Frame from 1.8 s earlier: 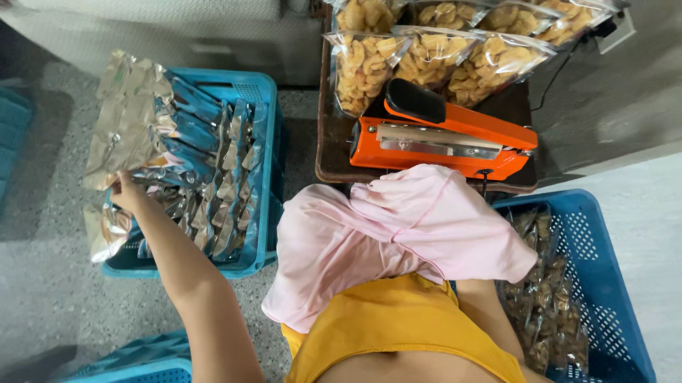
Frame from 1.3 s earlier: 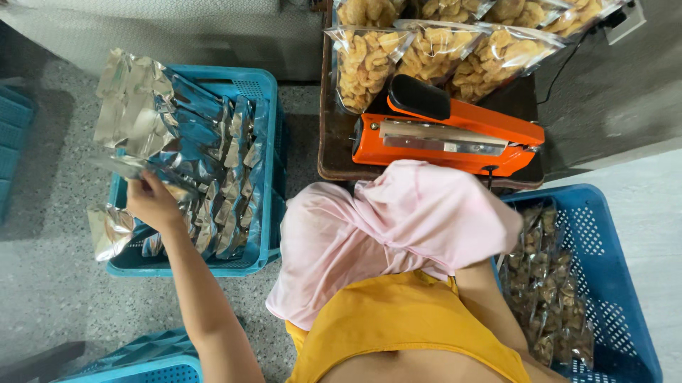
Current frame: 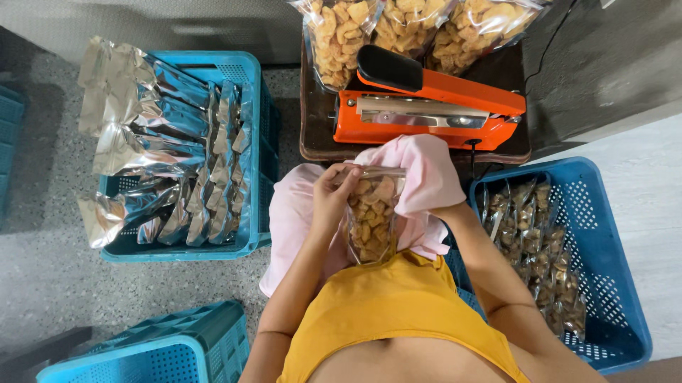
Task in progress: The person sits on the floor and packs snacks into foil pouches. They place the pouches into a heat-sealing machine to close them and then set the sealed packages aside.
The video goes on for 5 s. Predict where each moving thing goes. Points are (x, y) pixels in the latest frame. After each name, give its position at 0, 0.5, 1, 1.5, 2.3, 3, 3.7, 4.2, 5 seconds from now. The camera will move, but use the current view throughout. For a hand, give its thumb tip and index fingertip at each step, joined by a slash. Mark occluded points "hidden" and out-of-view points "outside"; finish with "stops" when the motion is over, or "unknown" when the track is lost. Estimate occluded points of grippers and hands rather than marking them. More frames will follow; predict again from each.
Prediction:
pink cloth: (410, 197) (392, 184) (405, 183) (418, 181) (408, 176) (400, 182) (392, 193) (370, 202) (362, 184)
foil snack pouch with clear front: (373, 213) (371, 226) (373, 223) (373, 222) (371, 218) (353, 226) (351, 191) (313, 156) (289, 164)
left hand: (356, 173)/(358, 170) (357, 179)/(361, 169) (367, 176)/(375, 166) (362, 174)/(372, 169) (356, 173)/(355, 167) (344, 181)/(354, 172) (316, 136)/(319, 128) (289, 189)/(341, 178) (298, 195)/(315, 174)
right hand: (391, 189)/(389, 173) (367, 186)/(376, 183) (380, 181)/(382, 175) (390, 178)/(382, 164) (374, 182)/(384, 166) (359, 186)/(363, 172) (361, 203)/(362, 188) (333, 209)/(336, 188) (316, 192)/(319, 167)

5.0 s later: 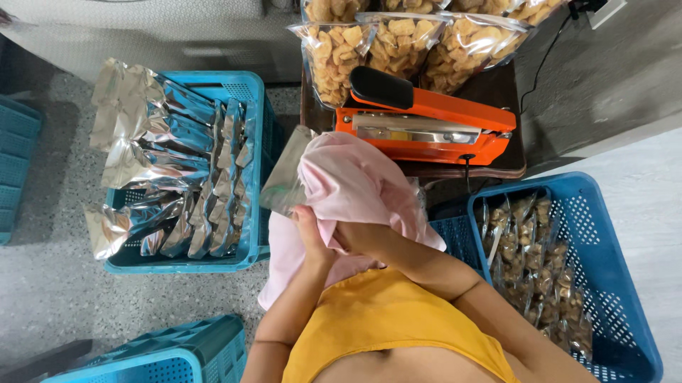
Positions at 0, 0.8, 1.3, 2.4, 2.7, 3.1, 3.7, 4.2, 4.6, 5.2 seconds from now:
pink cloth: (354, 194) (363, 220) (346, 202) (422, 217) (422, 217) (422, 217) (348, 223) (338, 220) (354, 221) (382, 225)
foil snack pouch with clear front: (288, 176) (301, 163) (281, 154) (662, 78) (591, 35) (552, 37) (526, 40) stops
foil snack pouch with clear front: (126, 224) (126, 224) (126, 224) (126, 224) (126, 224) (126, 224) (122, 217) (136, 209) (122, 225) (340, 217)
left hand: (297, 205)/(314, 185) (258, 177)/(295, 146) (265, 180)/(258, 139) (429, 189)/(434, 182) (408, 179)/(409, 170) (254, 190)/(290, 208) (127, 204)/(75, 229) (124, 192)/(103, 219) (111, 214)/(100, 230) (322, 164)/(335, 167)
right hand: (313, 202)/(315, 178) (336, 232)/(337, 199) (304, 213)/(305, 179) (665, 108)/outside (577, 47)/(620, 21) (540, 57)/(584, 28) (378, 256)/(388, 261) (438, 210)/(408, 196) (439, 208)/(417, 198) (388, 195)/(379, 155)

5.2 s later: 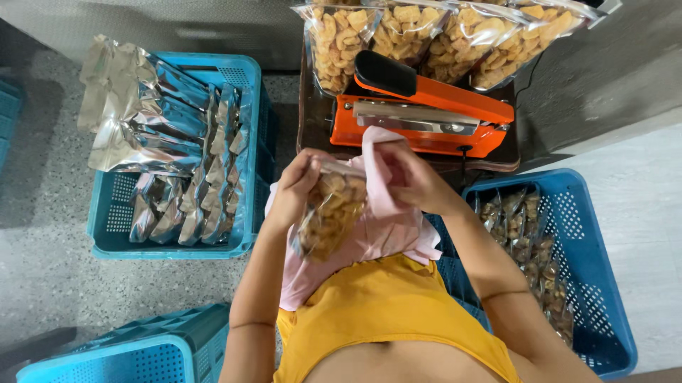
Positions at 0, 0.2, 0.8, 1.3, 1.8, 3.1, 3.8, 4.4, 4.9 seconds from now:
pink cloth: (378, 218) (372, 214) (357, 216) (352, 210) (355, 211) (360, 222) (362, 224) (362, 225) (368, 217)
foil snack pouch with clear front: (332, 211) (325, 192) (325, 197) (333, 192) (334, 184) (346, 188) (345, 192) (351, 191) (325, 182)
left hand: (315, 157)/(328, 160) (312, 137)/(322, 139) (331, 141)/(327, 132) (326, 136)/(334, 128) (330, 137)/(343, 132) (339, 144)/(342, 143) (333, 144)/(336, 145) (335, 147)/(338, 146) (278, 130)/(290, 142)
right hand: (381, 189)/(372, 149) (379, 160)/(372, 145) (357, 176)/(352, 146) (344, 148)/(344, 136) (364, 161)/(364, 140) (364, 162)/(366, 144) (346, 145)/(346, 134) (353, 152)/(356, 139) (369, 161)/(383, 147)

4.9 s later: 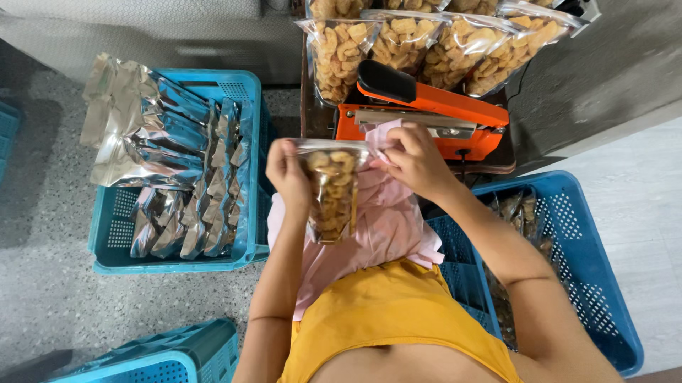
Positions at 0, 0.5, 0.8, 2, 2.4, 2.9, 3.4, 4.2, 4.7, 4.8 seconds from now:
pink cloth: (378, 218) (366, 203) (379, 212) (350, 227) (369, 211) (356, 200) (359, 203) (368, 222) (368, 239) (368, 239)
foil snack pouch with clear front: (332, 189) (340, 201) (348, 191) (289, 141) (328, 149) (336, 169) (325, 178) (339, 166) (431, 198) (451, 196)
left hand: (287, 140)/(299, 151) (302, 134)/(318, 142) (315, 128)/(303, 110) (235, 179)/(253, 150) (271, 151)/(284, 127) (327, 212)/(321, 159) (317, 222)/(301, 173) (304, 209)/(297, 147) (393, 162)/(423, 155) (416, 162)/(438, 159)
right hand: (375, 169)/(388, 156) (357, 229)/(364, 165) (354, 179)/(361, 149) (354, 204)/(358, 169) (367, 200)/(384, 164) (328, 193)/(339, 156) (331, 218)/(333, 189) (359, 230)/(359, 209) (479, 232)/(470, 190) (490, 225)/(479, 177)

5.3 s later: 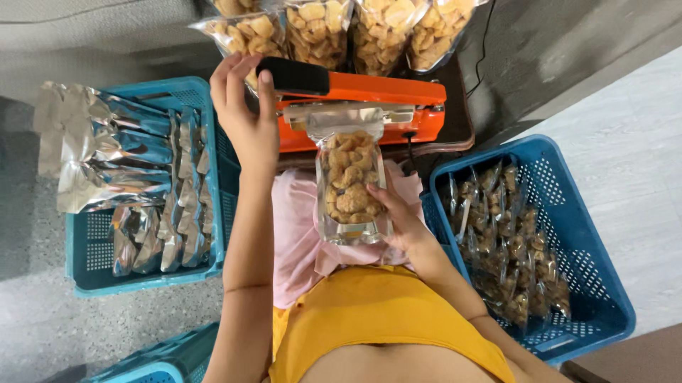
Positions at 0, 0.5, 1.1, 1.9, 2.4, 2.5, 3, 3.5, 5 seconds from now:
foil snack pouch with clear front: (351, 176) (342, 176) (343, 175) stops
left hand: (264, 74)/(256, 61) (267, 59)/(277, 64) (263, 71)/(270, 76) (261, 69)/(271, 77) (261, 70)/(272, 77) (261, 70)/(272, 77) (259, 69)/(270, 77) (260, 70)/(272, 78) (250, 58)/(248, 48)
right hand: (371, 186)/(367, 163) (363, 185)/(357, 168) (364, 179)/(365, 159) (362, 173)/(347, 154) (363, 174)/(357, 152) (364, 174)/(356, 153) (362, 175)/(355, 153) (363, 174)/(354, 154) (355, 188)/(350, 153)

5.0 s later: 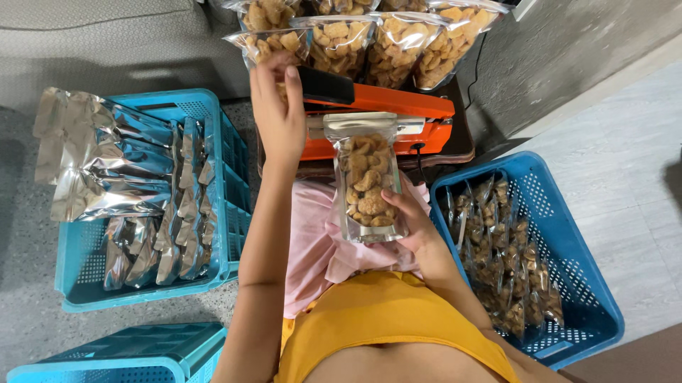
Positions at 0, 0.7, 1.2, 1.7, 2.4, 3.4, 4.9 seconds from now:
foil snack pouch with clear front: (368, 178) (408, 210) (515, 227) (533, 309) (501, 294) hidden hidden
orange heat sealer: (371, 114) (372, 128) stops
left hand: (290, 72)/(288, 63) (368, 161)/(386, 149) (507, 198)/(522, 166) (536, 296)/(545, 290) (490, 286)/(493, 286) (241, 188)/(239, 181) (241, 146)/(238, 142)
right hand: (384, 194)/(372, 162) (425, 244)/(425, 192) (491, 243)/(526, 212) (514, 324)/(541, 315) (495, 305)/(514, 288) (304, 174)/(298, 167) (409, 171)/(409, 165)

